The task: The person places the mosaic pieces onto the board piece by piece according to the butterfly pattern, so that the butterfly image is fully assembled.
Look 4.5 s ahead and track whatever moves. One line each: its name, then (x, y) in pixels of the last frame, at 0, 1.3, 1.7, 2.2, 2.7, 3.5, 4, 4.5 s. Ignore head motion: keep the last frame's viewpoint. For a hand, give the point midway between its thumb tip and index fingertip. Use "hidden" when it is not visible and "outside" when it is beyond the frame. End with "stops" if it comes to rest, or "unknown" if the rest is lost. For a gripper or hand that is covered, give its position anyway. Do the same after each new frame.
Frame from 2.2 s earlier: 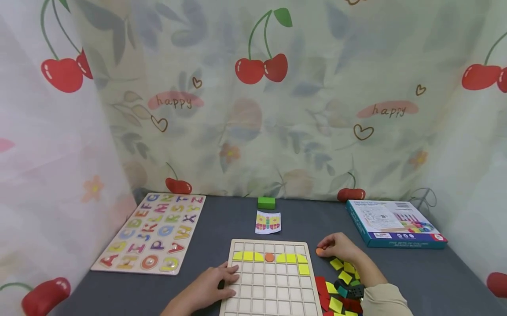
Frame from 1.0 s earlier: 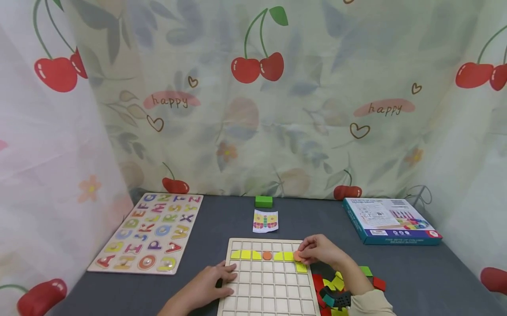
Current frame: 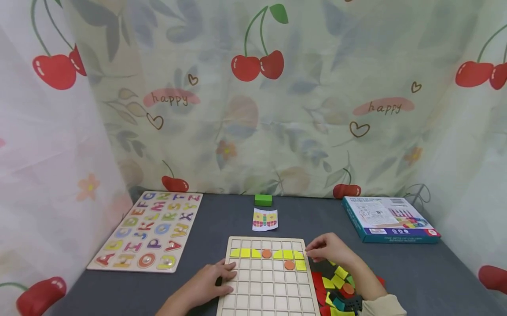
yellow square mosaic piece: hidden (332, 260) (331, 260) (332, 260) (312, 256) (279, 262) stops
right hand: (303, 248) (328, 258) (328, 259) (326, 259) (308, 249) (278, 255) (278, 256) (305, 243)

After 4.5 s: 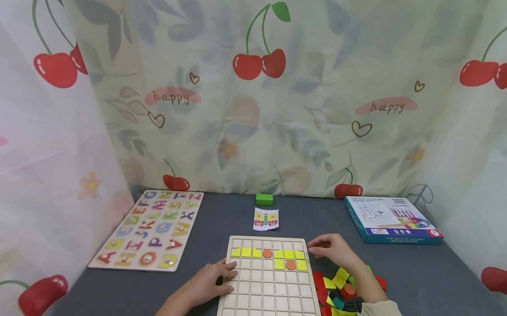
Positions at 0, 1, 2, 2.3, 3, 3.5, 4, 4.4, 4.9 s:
green square mosaic piece: (340, 253) (340, 253) (314, 246) (299, 247) (269, 262) stops
right hand: (306, 243) (339, 250) (313, 239) (298, 239) (268, 254) (268, 258) (272, 257) (293, 254) (326, 250)

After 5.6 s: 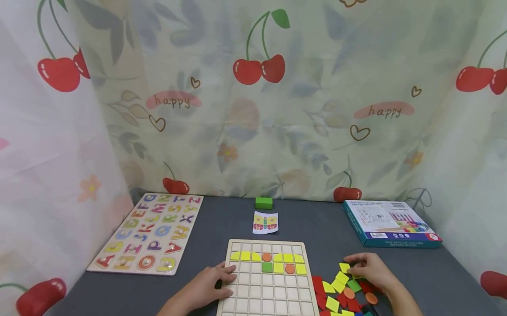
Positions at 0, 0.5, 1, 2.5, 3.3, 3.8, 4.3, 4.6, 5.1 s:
yellow square mosaic piece: (345, 267) (346, 267) (339, 257) (258, 254) (256, 265) stops
right hand: (342, 262) (342, 264) (336, 252) (259, 248) (257, 258) (259, 256) (292, 257) (315, 263) (350, 277)

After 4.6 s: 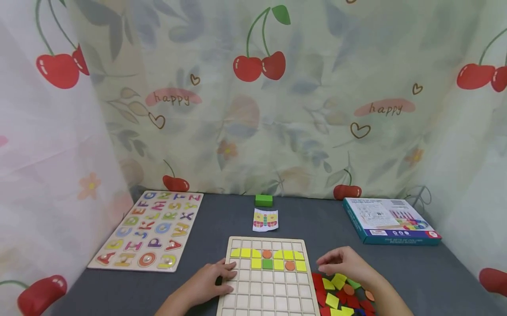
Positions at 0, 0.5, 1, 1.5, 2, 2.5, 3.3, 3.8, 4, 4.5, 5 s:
orange round mosaic piece: (370, 295) (370, 295) (371, 294) (371, 294) (371, 293) (334, 269) (267, 255) (247, 263) stops
right hand: (315, 260) (350, 274) (361, 288) (365, 289) (363, 285) (329, 262) (266, 249) (247, 256) (247, 256) (247, 258) (258, 259)

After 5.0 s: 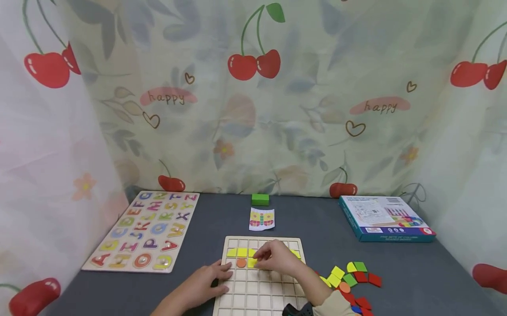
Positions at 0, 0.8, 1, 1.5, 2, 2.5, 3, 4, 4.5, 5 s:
yellow square mosaic piece: (337, 272) (337, 272) (337, 272) (338, 274) (332, 268) (284, 256) (242, 257) (230, 262) stops
left hand: (234, 279) (228, 294) (228, 296) (227, 297) (227, 297) (228, 297) (228, 297) (228, 298) (229, 294) (228, 278)
right hand: (255, 259) (325, 259) (332, 264) (332, 269) (326, 261) (283, 248) (244, 251) (232, 256) (244, 256) (296, 253)

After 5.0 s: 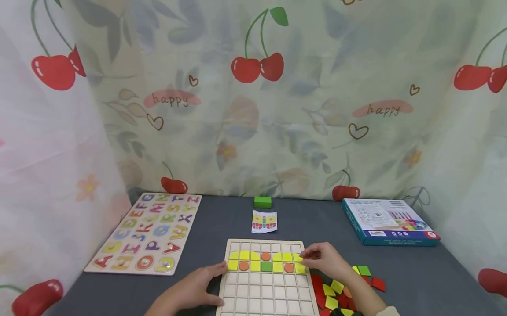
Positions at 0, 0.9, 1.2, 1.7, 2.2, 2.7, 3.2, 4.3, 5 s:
yellow quarter-circle mosaic piece: (356, 269) (354, 270) (354, 271) (354, 270) (355, 271) (340, 258) (298, 256) (234, 276) (232, 276)
right hand: (298, 255) (347, 263) (347, 267) (350, 266) (350, 267) (333, 257) (293, 251) (235, 269) (233, 274)

